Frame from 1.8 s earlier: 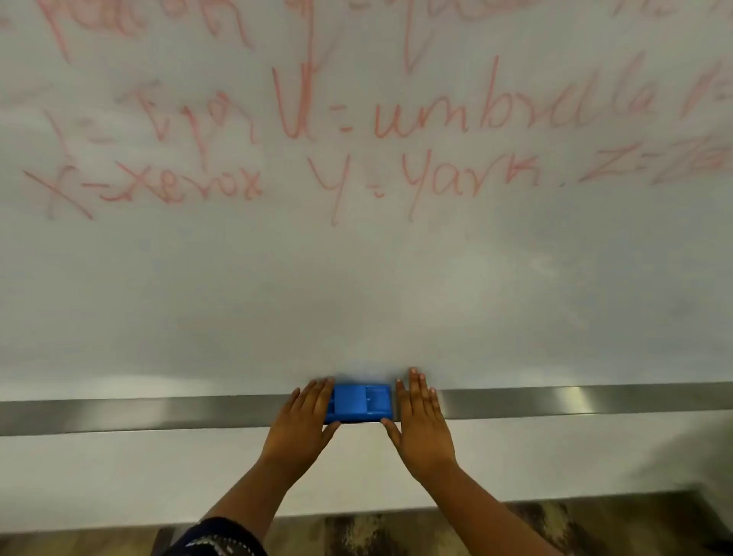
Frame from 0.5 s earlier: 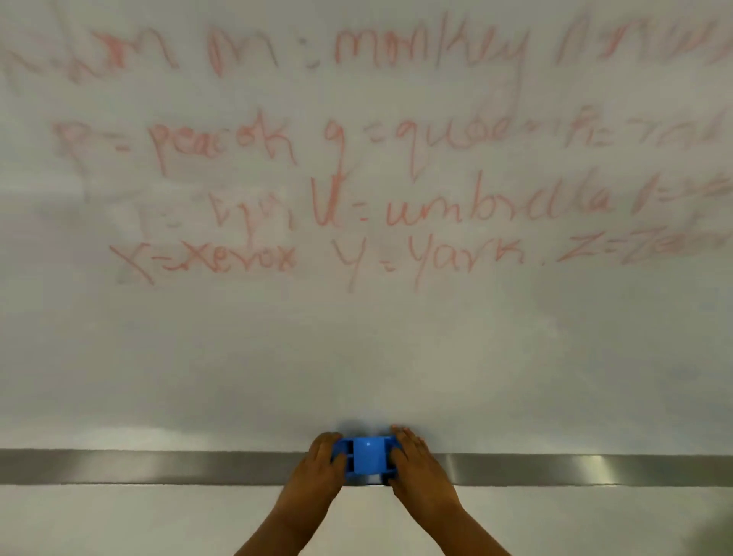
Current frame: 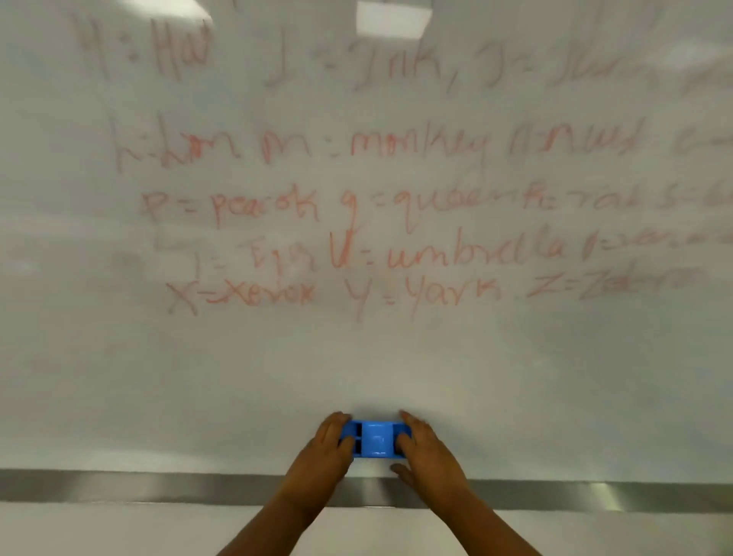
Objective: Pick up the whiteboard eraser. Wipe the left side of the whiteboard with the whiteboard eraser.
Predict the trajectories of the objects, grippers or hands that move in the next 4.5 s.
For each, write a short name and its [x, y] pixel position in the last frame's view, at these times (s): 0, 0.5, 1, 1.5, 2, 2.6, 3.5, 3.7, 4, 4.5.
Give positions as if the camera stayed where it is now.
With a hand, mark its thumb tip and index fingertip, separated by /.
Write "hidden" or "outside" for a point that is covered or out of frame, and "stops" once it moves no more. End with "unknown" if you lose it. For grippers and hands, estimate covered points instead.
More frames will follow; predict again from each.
blue whiteboard eraser: [377, 439] [365, 364] [318, 252] [314, 120] outside outside outside outside outside outside
right hand: [389, 457]/[389, 431] [385, 410]/[388, 379] [348, 291]/[348, 248] [332, 162]/[345, 114] outside outside outside outside outside outside

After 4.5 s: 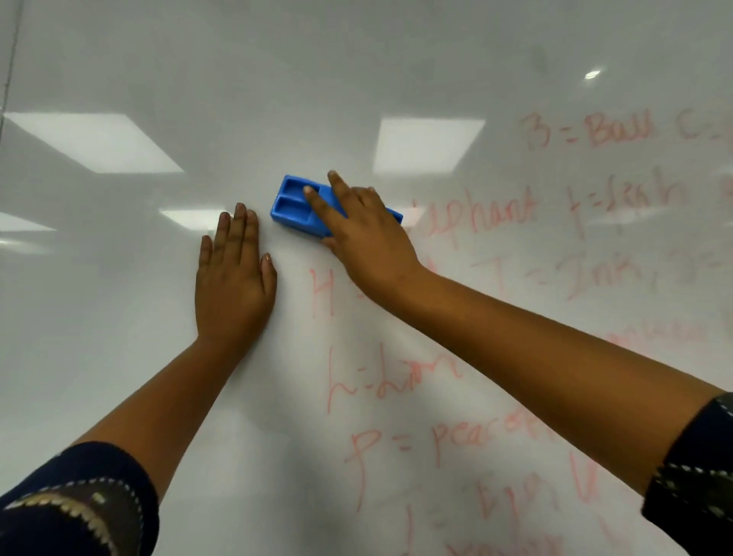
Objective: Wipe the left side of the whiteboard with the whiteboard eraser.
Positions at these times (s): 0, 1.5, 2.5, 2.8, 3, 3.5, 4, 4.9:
blue whiteboard eraser: [336, 214] [382, 198] [433, 246] [358, 422] [364, 361] [345, 222] [367, 283] [386, 372]
left hand: [263, 254]/[246, 211] [256, 267]/[242, 227] [279, 286]/[282, 246] [277, 288]/[280, 246] [276, 288]/[279, 246] [267, 287]/[266, 240] [266, 293]/[271, 247] [288, 307]/[292, 269]
right hand: [329, 230]/[309, 176] [373, 216]/[373, 163] [425, 265]/[431, 212] [372, 451]/[333, 408] [375, 390]/[345, 347] [343, 239]/[334, 187] [371, 309]/[352, 263] [392, 403]/[369, 361]

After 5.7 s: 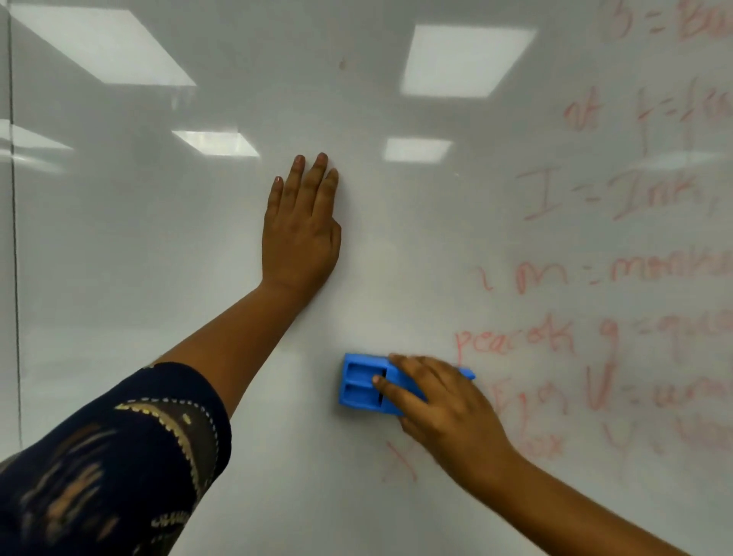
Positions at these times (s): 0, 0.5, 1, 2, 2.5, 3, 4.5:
blue whiteboard eraser: [405, 386] [458, 255] [403, 450] [407, 492] [489, 327] [463, 489] [579, 266]
left hand: [323, 211]/[327, 167] [325, 210]/[327, 169] [322, 215]/[327, 169] [323, 214]/[325, 171] [321, 214]/[325, 170] [347, 234]/[362, 183] [428, 261]/[430, 219]
right hand: [411, 415]/[382, 376] [450, 285]/[453, 236] [407, 450]/[375, 441] [406, 495]/[379, 481] [469, 351]/[481, 307] [474, 493]/[440, 488] [567, 295]/[575, 245]

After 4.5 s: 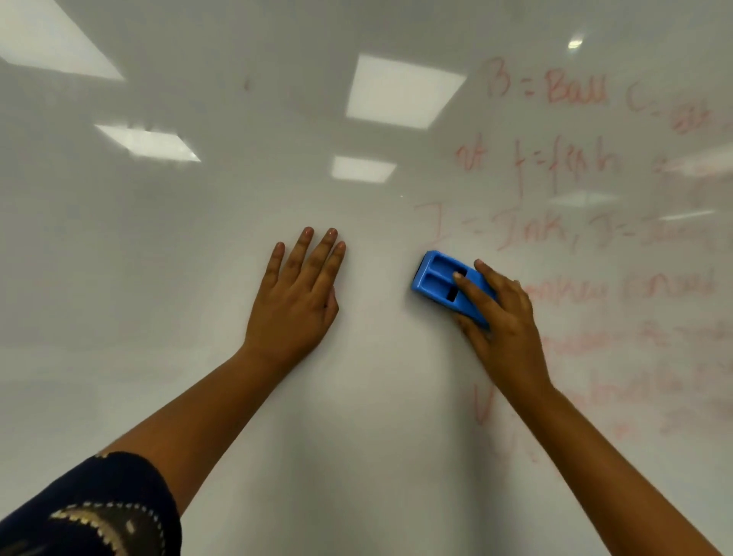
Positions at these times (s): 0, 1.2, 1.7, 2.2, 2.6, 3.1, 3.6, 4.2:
blue whiteboard eraser: [466, 291] [422, 223] [383, 216] [481, 145] [454, 160] [439, 90] [502, 61] [494, 100]
left hand: [328, 283]/[334, 242] [325, 237]/[325, 200] [320, 245]/[325, 204] stops
right hand: [457, 318]/[461, 272] [416, 252]/[418, 199] [376, 245]/[384, 191] [462, 156]/[509, 121] [449, 196]/[471, 146] [428, 120]/[464, 61] [484, 90]/[513, 55] [481, 131]/[510, 88]

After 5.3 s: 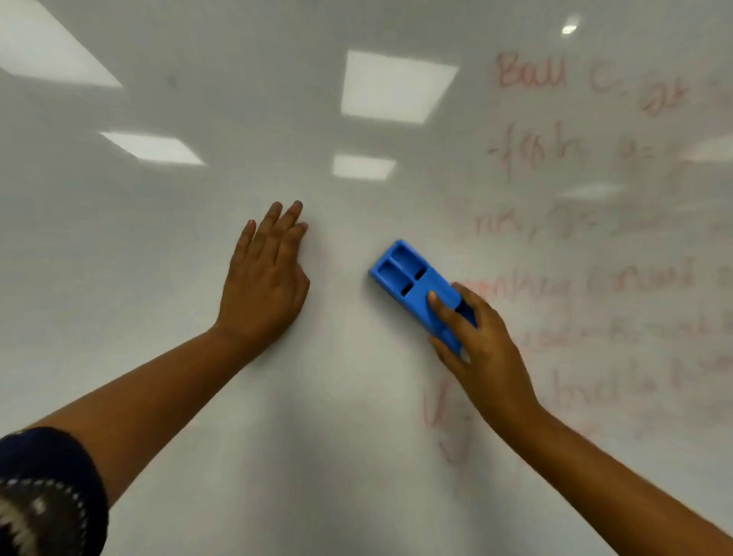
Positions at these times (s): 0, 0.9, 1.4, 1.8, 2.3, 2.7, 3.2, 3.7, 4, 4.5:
blue whiteboard eraser: [426, 297] [463, 364] [487, 412] [513, 346] [526, 415] [543, 345] [509, 344] [490, 247] [483, 281] [468, 240]
left hand: [291, 262]/[295, 224] [372, 281]/[370, 235] [373, 282]/[370, 235] [374, 281]/[370, 234] [374, 282]/[370, 235] stops
right hand: [433, 343]/[432, 290] [488, 390]/[472, 355] [512, 429]/[500, 396] [523, 382]/[525, 343] [542, 445]/[533, 414] [554, 385]/[551, 343] [532, 369]/[519, 338] [494, 289]/[500, 240] [497, 325]/[493, 282] [473, 287]/[478, 234]

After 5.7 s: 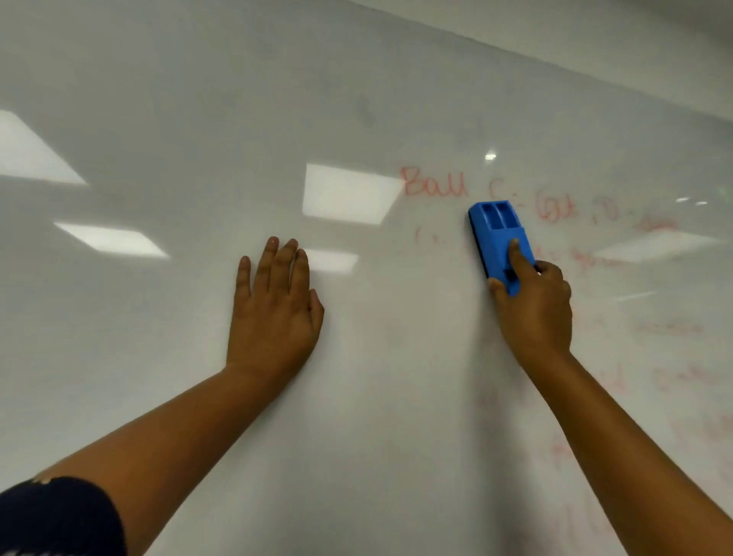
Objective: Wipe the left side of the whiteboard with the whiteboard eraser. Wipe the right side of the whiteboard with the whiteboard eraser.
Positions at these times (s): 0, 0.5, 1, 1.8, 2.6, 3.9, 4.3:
blue whiteboard eraser: [504, 248] [466, 271] [441, 273] [389, 210] [331, 122] [521, 213] [397, 405]
left hand: [309, 292]/[292, 258] [309, 290]/[293, 260] [310, 290]/[294, 259] [306, 295]/[294, 258] [307, 293]/[295, 264] [302, 297]/[293, 261] [291, 300]/[291, 259]
right hand: [495, 280]/[518, 238] [465, 306]/[478, 255] [441, 309]/[453, 258] [393, 243]/[402, 193] [339, 157]/[344, 105] [505, 246]/[535, 208] [397, 483]/[400, 400]

